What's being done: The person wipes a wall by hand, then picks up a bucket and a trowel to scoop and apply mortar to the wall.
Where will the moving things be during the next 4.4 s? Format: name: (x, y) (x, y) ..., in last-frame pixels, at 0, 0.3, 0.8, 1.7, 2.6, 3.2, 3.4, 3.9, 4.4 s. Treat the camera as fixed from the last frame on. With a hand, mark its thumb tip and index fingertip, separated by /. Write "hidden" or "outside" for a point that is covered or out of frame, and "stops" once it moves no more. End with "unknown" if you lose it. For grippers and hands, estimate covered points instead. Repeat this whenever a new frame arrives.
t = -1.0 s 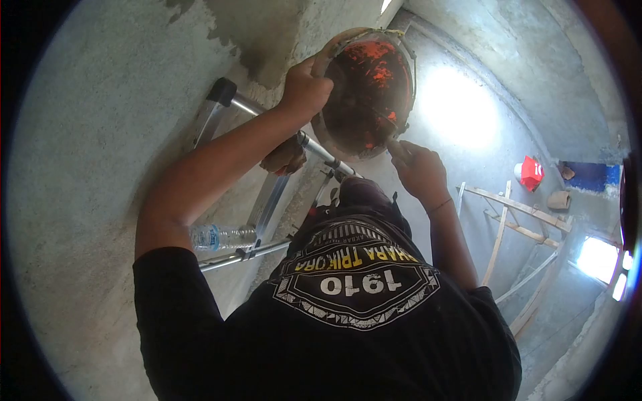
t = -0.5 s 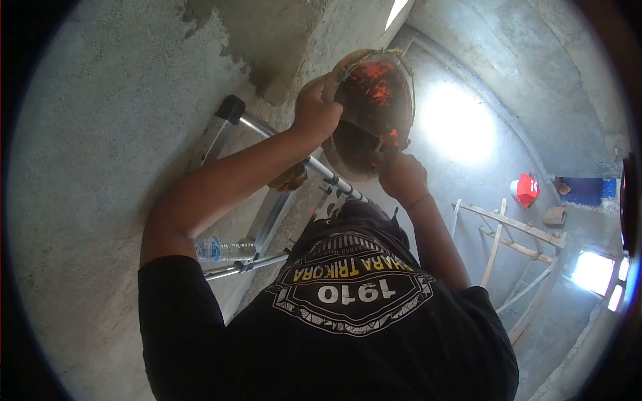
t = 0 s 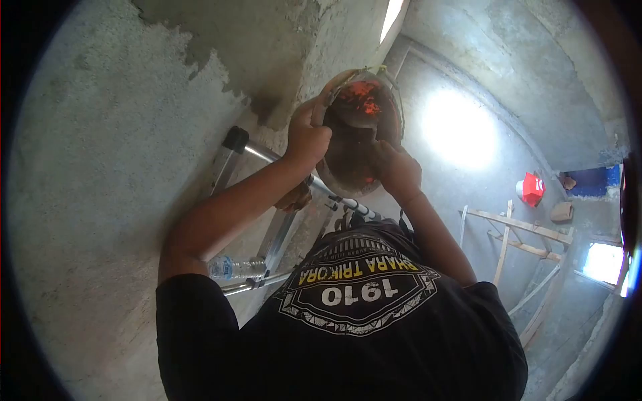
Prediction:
metal trowel: (362, 123) (358, 115) (385, 98) outside outside outside outside outside outside
right hand: (379, 159)/(377, 147) (391, 158)/(393, 138) (403, 139)/(412, 123) (387, 4)/outside outside outside outside outside outside

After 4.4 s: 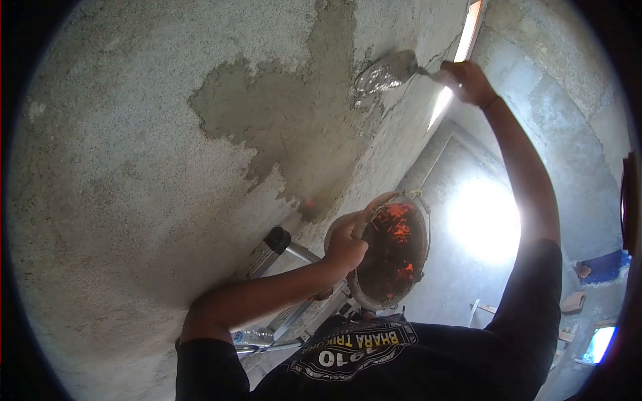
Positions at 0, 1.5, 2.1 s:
metal trowel: (399, 71) (396, 55) (389, 61)
left hand: (360, 244)/(367, 219) (364, 247)/(370, 233) (363, 245)/(370, 231)
right hand: (441, 81)/(442, 69) (446, 75)/(453, 69) (431, 72)/(437, 66)

